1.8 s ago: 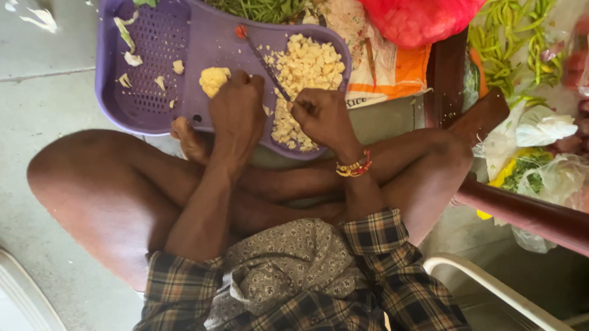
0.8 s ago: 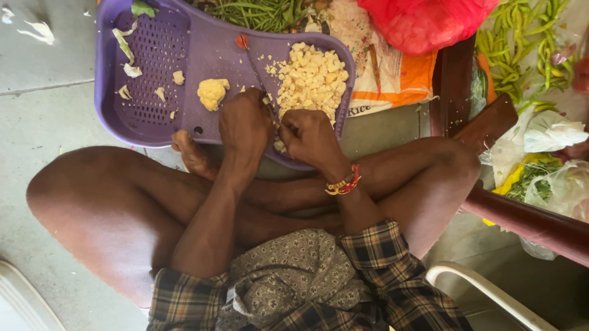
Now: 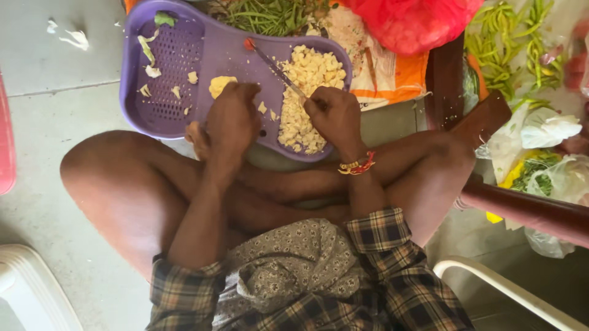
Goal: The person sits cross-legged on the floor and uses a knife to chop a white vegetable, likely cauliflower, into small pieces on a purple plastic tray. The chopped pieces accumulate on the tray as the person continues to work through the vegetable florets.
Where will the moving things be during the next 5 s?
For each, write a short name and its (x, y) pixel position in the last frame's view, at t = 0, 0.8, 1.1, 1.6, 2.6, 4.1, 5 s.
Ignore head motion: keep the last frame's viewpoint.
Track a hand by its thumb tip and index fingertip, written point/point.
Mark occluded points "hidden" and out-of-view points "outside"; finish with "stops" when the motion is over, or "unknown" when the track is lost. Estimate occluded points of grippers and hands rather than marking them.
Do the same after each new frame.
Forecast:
knife with red pivot tip: (283, 77) (266, 85) (266, 87) (268, 85) (278, 80) (266, 85) (269, 82)
large cauliflower floret: (221, 86) (221, 86) (221, 86) (221, 86) (221, 86) (262, 94) hidden
small cauliflower piece: (262, 108) (270, 95) (269, 95) (267, 94) (273, 113) hidden hidden
left hand: (248, 104)/(256, 88) (267, 103)/(263, 106) (258, 96)/(263, 89) (259, 97)/(262, 94) (265, 112)/(273, 106) (249, 97)/(251, 79) (245, 99)/(249, 73)
right hand: (304, 101)/(310, 104) (285, 119)/(288, 122) (288, 119)/(290, 121) (285, 116)/(293, 122) (295, 106)/(301, 111) (283, 111)/(287, 118) (289, 104)/(293, 111)

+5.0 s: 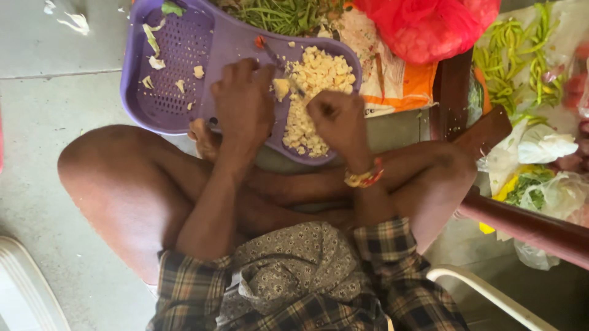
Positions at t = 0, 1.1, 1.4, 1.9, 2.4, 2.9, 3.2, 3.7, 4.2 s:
left hand: (263, 94)/(269, 67) (264, 91)/(268, 82) (280, 95)/(286, 73) (283, 86)/(283, 86) (276, 90)/(280, 86) (283, 91)/(290, 81) (283, 95)/(293, 59) (275, 94)/(282, 81) (279, 91)/(277, 87)
right hand: (308, 102)/(311, 110) (294, 116)/(298, 119) (319, 99)/(322, 106) (317, 103)/(323, 110) (305, 112)/(308, 117) (298, 119)/(303, 121) (309, 111)/(314, 117) (316, 103)/(321, 110) (304, 111)/(306, 116)

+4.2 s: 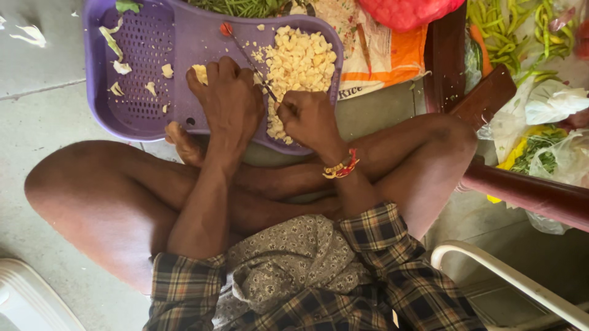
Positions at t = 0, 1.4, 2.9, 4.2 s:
knife with red pivot tip: (260, 77) (262, 71) (272, 68) (262, 77)
left hand: (253, 85)/(250, 81) (245, 80)/(245, 74) (271, 97)/(267, 89) (257, 88)/(255, 83)
right hand: (281, 104)/(284, 109) (286, 103)/(291, 107) (300, 94)/(307, 100) (284, 107)/(289, 113)

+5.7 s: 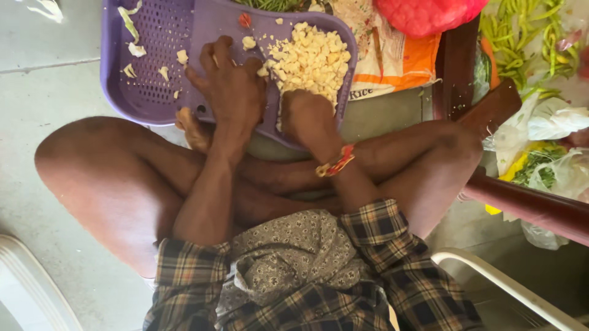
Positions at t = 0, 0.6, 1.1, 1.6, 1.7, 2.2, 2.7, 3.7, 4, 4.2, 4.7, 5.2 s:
large cauliflower floret: hidden (224, 63) hidden hidden hidden hidden (226, 61) hidden hidden hidden (244, 71) (254, 76)
left hand: (260, 77)/(256, 65) (253, 83)/(253, 73) (249, 84)/(255, 77) (258, 91)/(258, 83) (254, 91)/(259, 84) (259, 100)/(265, 87) (241, 65)/(225, 34) (258, 77)/(255, 70) (257, 79)/(257, 68) (249, 74)/(251, 64) (244, 87)/(234, 60) (251, 88)/(252, 63)
right hand: (286, 106)/(291, 105) (291, 101)/(298, 106) (285, 102)/(289, 107) (278, 107)/(283, 111) (277, 107)/(282, 112) (287, 102)/(291, 105) (288, 99)/(291, 102) (294, 95)/(302, 101) (280, 103)/(285, 106) (283, 102)/(286, 104) (289, 94)/(297, 101) (269, 109)/(271, 110)

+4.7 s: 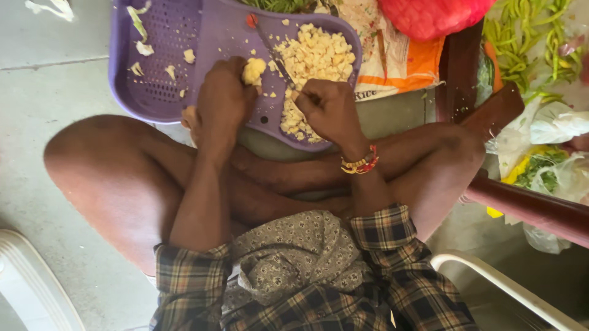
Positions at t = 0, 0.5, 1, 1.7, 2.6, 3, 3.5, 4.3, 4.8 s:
knife with red pivot tip: (280, 64) (267, 72) (271, 69) (279, 60) (278, 63) (277, 60) (275, 58) (284, 59) (272, 57)
large cauliflower floret: (254, 71) (263, 76) (263, 76) (275, 67) (271, 64) (273, 63) (272, 67) (276, 75) (261, 72)
left hand: (253, 86)/(243, 60) (259, 88)/(261, 63) (268, 91)/(257, 53) (265, 79)/(266, 62) (268, 74)/(265, 58) (266, 72)/(268, 58) (264, 73)/(267, 63) (269, 74)/(272, 70) (268, 74)/(269, 65)
right hand: (298, 94)/(305, 101) (275, 109)/(278, 110) (283, 109)/(291, 113) (294, 99)/(298, 103) (302, 96)/(310, 101) (299, 100)/(306, 104) (299, 95)/(304, 100) (308, 91)/(315, 98) (290, 99)/(298, 106)

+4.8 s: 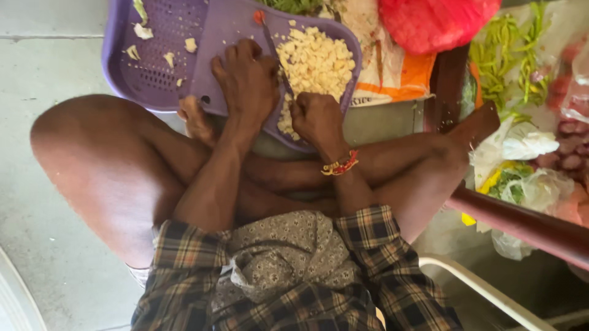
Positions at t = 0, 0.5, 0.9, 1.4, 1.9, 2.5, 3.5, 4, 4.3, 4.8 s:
knife with red pivot tip: (278, 63) (291, 65) (287, 69) (282, 69) (282, 71) (292, 64) (276, 68) stops
large cauliflower floret: (266, 75) (251, 70) (258, 74) (259, 61) (259, 57) (263, 67) (272, 73) (270, 79) (269, 76) (272, 82)
left hand: (273, 78)/(274, 70) (246, 83)/(237, 61) (256, 100)/(246, 79) (265, 82)/(266, 80) (267, 83)/(269, 65) (261, 77)/(261, 52) (265, 87)/(258, 55) (259, 80)/(262, 57) (262, 81)/(261, 51) (258, 79)/(266, 48)
right hand: (292, 104)/(298, 111) (309, 94)/(315, 102) (298, 99)/(307, 108) (295, 105)/(302, 112) (297, 106)/(303, 112) (314, 96)/(320, 104) (283, 106)/(290, 114) (291, 107)/(297, 114) (288, 108)/(291, 111) (287, 110)/(290, 114)

